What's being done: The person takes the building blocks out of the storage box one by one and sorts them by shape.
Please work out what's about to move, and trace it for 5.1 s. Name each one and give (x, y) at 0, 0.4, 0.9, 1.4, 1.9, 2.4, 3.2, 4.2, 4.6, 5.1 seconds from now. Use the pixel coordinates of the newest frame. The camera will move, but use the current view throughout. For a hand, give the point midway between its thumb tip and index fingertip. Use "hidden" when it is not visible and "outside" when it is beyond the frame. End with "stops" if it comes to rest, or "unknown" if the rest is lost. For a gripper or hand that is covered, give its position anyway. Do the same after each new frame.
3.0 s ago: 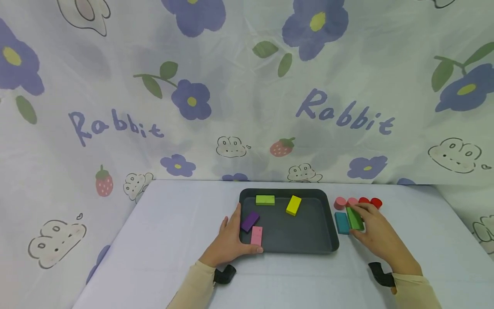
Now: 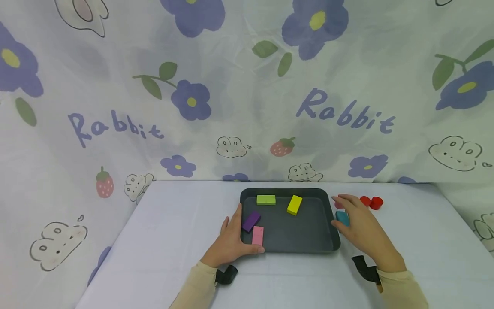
yellow rectangular block: (294, 205) (294, 205) (294, 205) (294, 205) (294, 204) (293, 204) (295, 202) (311, 208) (318, 210) (328, 216)
right hand: (326, 212) (315, 202) (296, 193) (287, 192) (284, 201) (285, 206) (286, 204) (302, 210) (309, 213) (319, 218)

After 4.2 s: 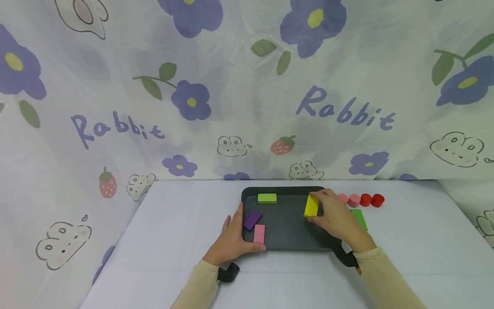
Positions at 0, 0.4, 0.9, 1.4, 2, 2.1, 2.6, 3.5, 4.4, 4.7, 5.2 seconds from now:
yellow rectangular block: (311, 206) (318, 208) (328, 214) (339, 218) (349, 220) (350, 221) (361, 223) (372, 220) stops
right hand: (303, 208) (309, 211) (319, 216) (330, 221) (340, 223) (342, 225) (352, 227) (363, 224) (363, 223) (363, 223) (368, 222)

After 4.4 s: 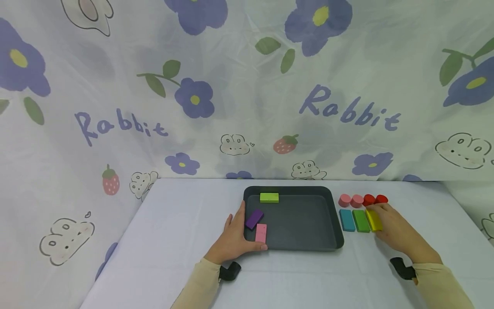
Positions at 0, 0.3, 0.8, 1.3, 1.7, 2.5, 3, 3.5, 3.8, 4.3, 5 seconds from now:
right hand: (366, 224) (366, 224) (371, 223) (358, 218) (340, 216) (306, 215) (288, 218) (269, 223) (262, 226) (254, 231) (253, 231)

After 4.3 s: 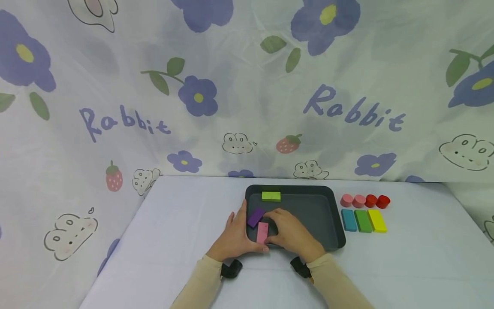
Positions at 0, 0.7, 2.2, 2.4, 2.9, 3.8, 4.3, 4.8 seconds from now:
pink rectangular block: (262, 233) (264, 229) (271, 223) (273, 221) (277, 219) (295, 217) (314, 216) (329, 218)
right hand: (256, 230) (255, 230) (261, 225) (262, 223) (267, 221) (286, 218) (305, 218) (321, 220)

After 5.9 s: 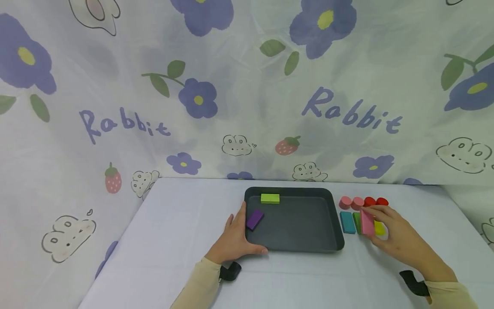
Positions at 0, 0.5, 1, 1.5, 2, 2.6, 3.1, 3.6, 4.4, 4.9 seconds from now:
pink rectangular block: (367, 223) (379, 224) (387, 222) stops
right hand: (359, 225) (372, 227) (378, 226) (382, 227) (381, 227) (380, 225) (358, 218) (323, 219) (278, 224) (251, 226)

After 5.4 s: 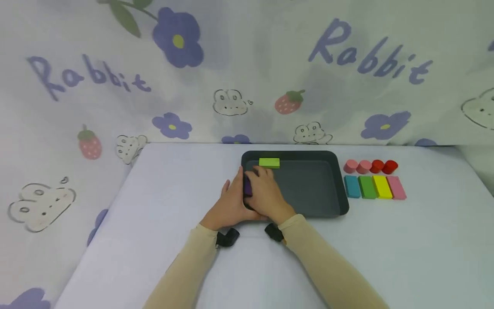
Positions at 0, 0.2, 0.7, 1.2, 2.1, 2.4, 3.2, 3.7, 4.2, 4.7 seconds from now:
purple rectangular block: (248, 185) (247, 187) (248, 187) (256, 185) (274, 174) (288, 174) (349, 178) (375, 182) (398, 184) (411, 185)
right hand: (236, 187) (236, 186) (238, 187) (245, 183) (262, 174) (277, 174) (340, 179) (366, 183) (388, 187) (400, 189)

